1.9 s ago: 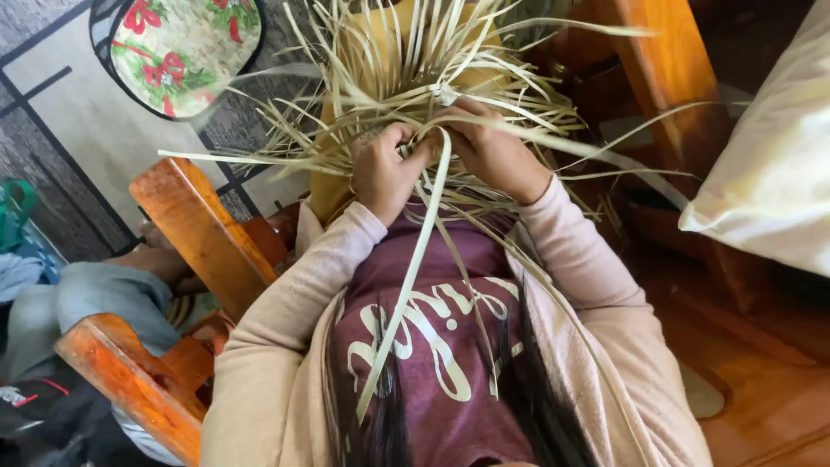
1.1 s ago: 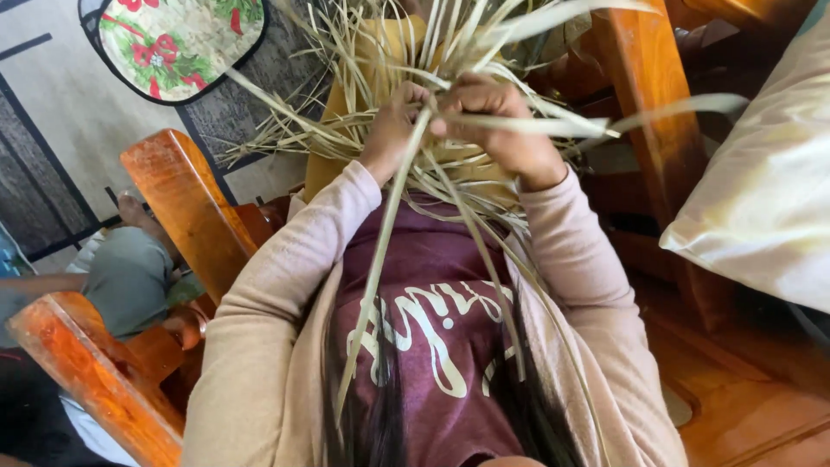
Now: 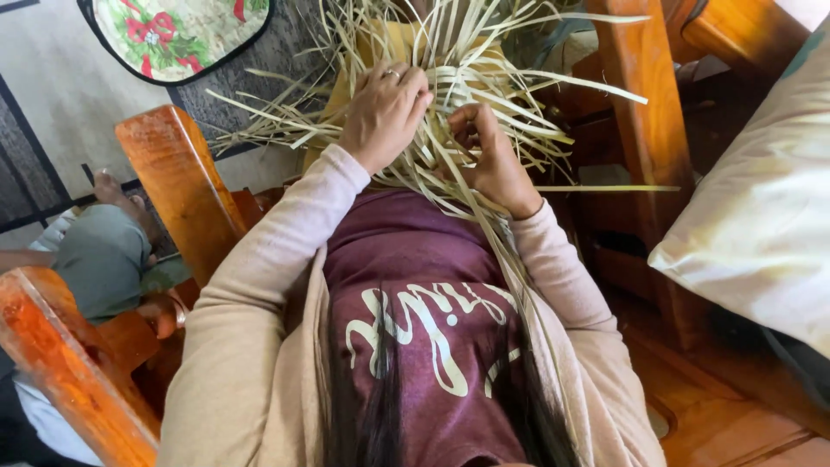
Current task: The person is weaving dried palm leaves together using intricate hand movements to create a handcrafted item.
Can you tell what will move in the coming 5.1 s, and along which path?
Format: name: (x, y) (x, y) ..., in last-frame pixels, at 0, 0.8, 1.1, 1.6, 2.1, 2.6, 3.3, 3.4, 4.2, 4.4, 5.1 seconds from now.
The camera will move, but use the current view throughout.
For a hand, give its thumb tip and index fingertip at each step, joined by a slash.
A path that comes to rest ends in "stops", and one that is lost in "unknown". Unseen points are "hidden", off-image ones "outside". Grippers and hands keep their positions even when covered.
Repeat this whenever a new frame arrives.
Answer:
partly woven palm leaf basket: (434, 91) (422, 95) (412, 102) (424, 109) (428, 103) (420, 103) (431, 111) (433, 109) (420, 98) (420, 100) (429, 104)
left hand: (427, 94)/(417, 96) (405, 133)/(406, 144) (406, 149)/(407, 151) (409, 151)/(411, 152) (421, 142)/(421, 149) (414, 154)/(415, 162) (418, 145)/(420, 150) (423, 146)/(424, 147) (421, 150)/(414, 152) (422, 155)/(414, 156) (414, 143)/(406, 146)
right hand: (432, 172)/(451, 127) (419, 148)/(411, 147) (409, 132)/(408, 133) (425, 172)/(410, 173) (423, 125)/(437, 138) (420, 145)/(419, 155) (427, 174)/(430, 180) (448, 152)/(445, 154) (419, 129)/(419, 122) (424, 123)/(423, 128) (435, 167)/(434, 166)

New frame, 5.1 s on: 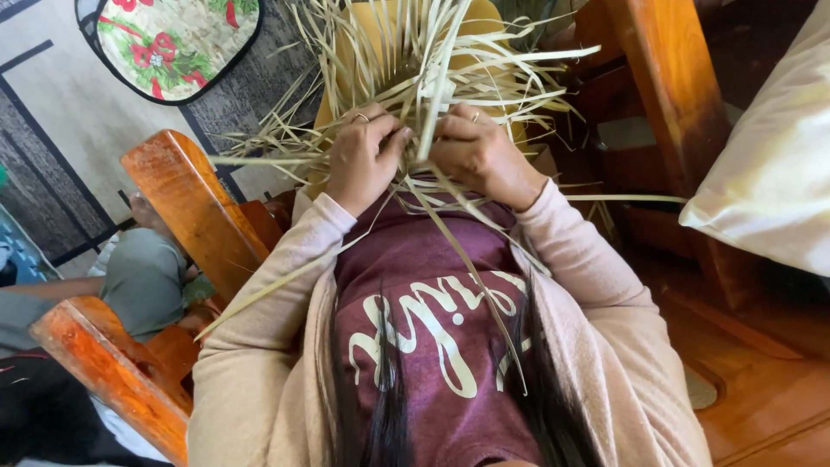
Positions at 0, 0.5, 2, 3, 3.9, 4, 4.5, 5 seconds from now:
partly woven palm leaf basket: (412, 93) (408, 98) (415, 96) (411, 100) (410, 101) (406, 91) (395, 97) (403, 92)
left hand: (407, 135)/(399, 139) (418, 140)/(415, 150) (420, 145)/(415, 154) (416, 111)/(406, 136) (426, 120)/(418, 133) (426, 118)/(414, 135) (416, 106)/(408, 119) (427, 104)/(412, 117)
right hand: (423, 162)/(425, 160) (413, 82)/(438, 85) (419, 117)/(422, 114) (572, 18)/(483, 78) (440, 86)/(435, 90) (423, 165)/(407, 151) (374, 241)/(367, 206) (480, 169)/(480, 165)

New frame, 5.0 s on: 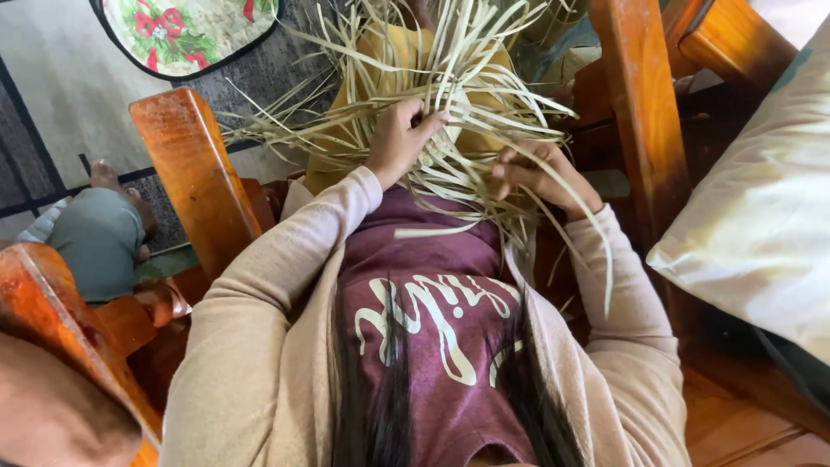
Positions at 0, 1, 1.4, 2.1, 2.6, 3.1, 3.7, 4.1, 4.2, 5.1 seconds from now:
partly woven palm leaf basket: (431, 96) (428, 91) (428, 100) (450, 107) (440, 108) (430, 101) (434, 95) (445, 96) (441, 102) (457, 93)
left hand: (447, 113)/(428, 123) (415, 112)/(402, 111) (420, 134)/(417, 142) (429, 143)/(433, 152) (428, 142)/(426, 150) (415, 141)/(418, 144) (437, 142)/(430, 152) (425, 140)/(420, 152) (440, 144)/(433, 154) (450, 136)/(431, 152)
right hand: (493, 175)/(493, 172) (456, 174)/(444, 120) (529, 206)/(508, 165) (533, 45)/(526, 64) (533, 60)/(525, 71) (427, 147)/(434, 146) (430, 132)/(438, 116) (435, 149)/(438, 142) (442, 159)/(441, 156) (461, 122)/(462, 117)

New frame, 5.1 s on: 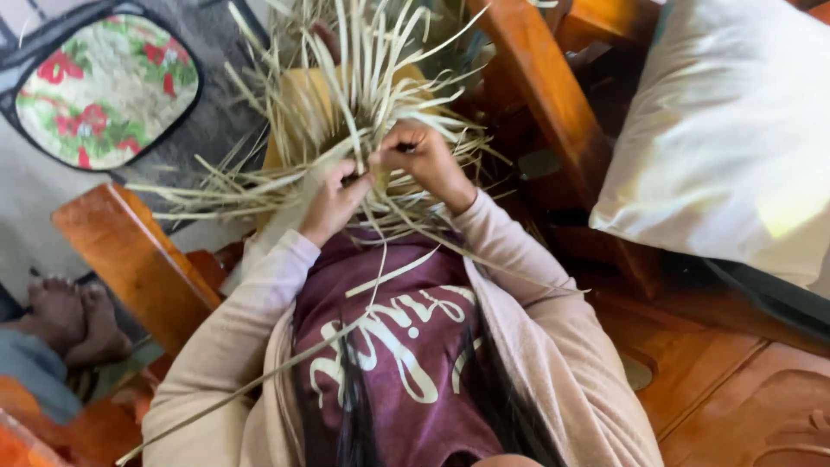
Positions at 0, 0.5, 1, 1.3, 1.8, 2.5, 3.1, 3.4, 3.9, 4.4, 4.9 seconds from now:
partly woven palm leaf basket: (366, 132) (356, 144) (347, 142) (345, 138) (346, 140) (341, 134) (348, 136) (356, 149) stops
left hand: (373, 171)/(361, 190) (371, 174)/(356, 183) (374, 178)/(355, 171) (366, 176)/(353, 136) (368, 168)/(356, 164) (338, 167)/(324, 187) (343, 152)/(329, 159) (355, 162)/(344, 176) (359, 177)/(354, 179) (348, 177)/(354, 173) (364, 178)/(357, 179)
right hand: (375, 158)/(375, 154) (407, 220)/(402, 228) (366, 172)/(366, 162) (364, 172)/(365, 166) (454, 111)/(446, 108) (358, 184)/(348, 183) (375, 214)/(363, 187) (443, 207)/(431, 169) (513, 149)/(493, 127) (533, 201)/(507, 149) (376, 254)/(377, 232)

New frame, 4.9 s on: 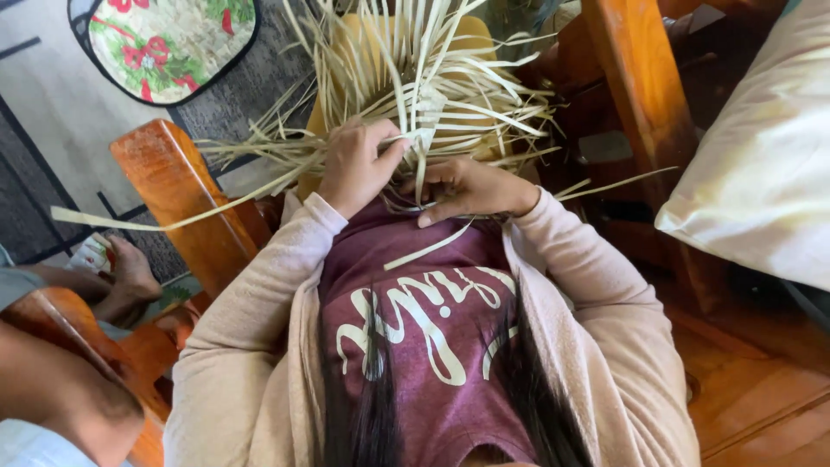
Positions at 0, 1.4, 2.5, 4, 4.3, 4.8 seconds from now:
partly woven palm leaf basket: (407, 106) (410, 6) (430, 11) (421, 0) (420, 13) outside
left hand: (411, 143)/(403, 144) (404, 53)/(408, 63) (426, 82)/(420, 78) (423, 42)/(417, 60) (426, 56)/(418, 65) (420, 54)/(408, 64)
right hand: (413, 226)/(417, 203) (405, 76)/(416, 84) outside/(472, 7) (460, 11)/(460, 5) (440, 61)/(444, 53) (398, 48)/(390, 47)

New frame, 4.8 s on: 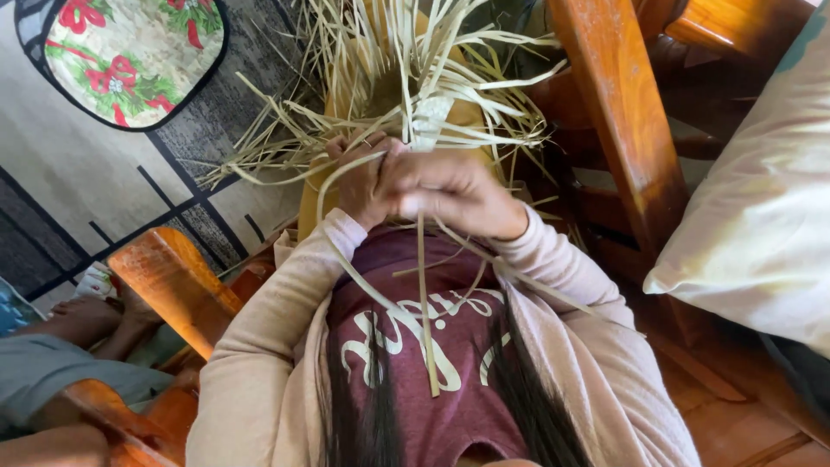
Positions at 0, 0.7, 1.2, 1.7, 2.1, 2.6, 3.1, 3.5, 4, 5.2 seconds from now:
partly woven palm leaf basket: (407, 109) (398, 102) (404, 101) (403, 108) (404, 110) (406, 112) (398, 110) (397, 117) (393, 106) (375, 104)
left hand: (408, 155)/(396, 159) (363, 138)/(367, 123) (397, 143)/(401, 142) (398, 149)/(400, 149) (407, 148)/(407, 150) (414, 162)/(404, 156) (407, 147)/(407, 155) (415, 151)/(396, 145) (396, 156)/(386, 130) (329, 137)/(326, 114)
right hand: (389, 210)/(380, 203) (395, 160)/(392, 123) (415, 134)/(404, 130) (405, 167)/(405, 166) (422, 170)/(409, 166) (420, 134)/(417, 124) (411, 132)/(419, 128) (421, 164)/(411, 168) (397, 150)/(396, 138) (390, 197)/(376, 130)

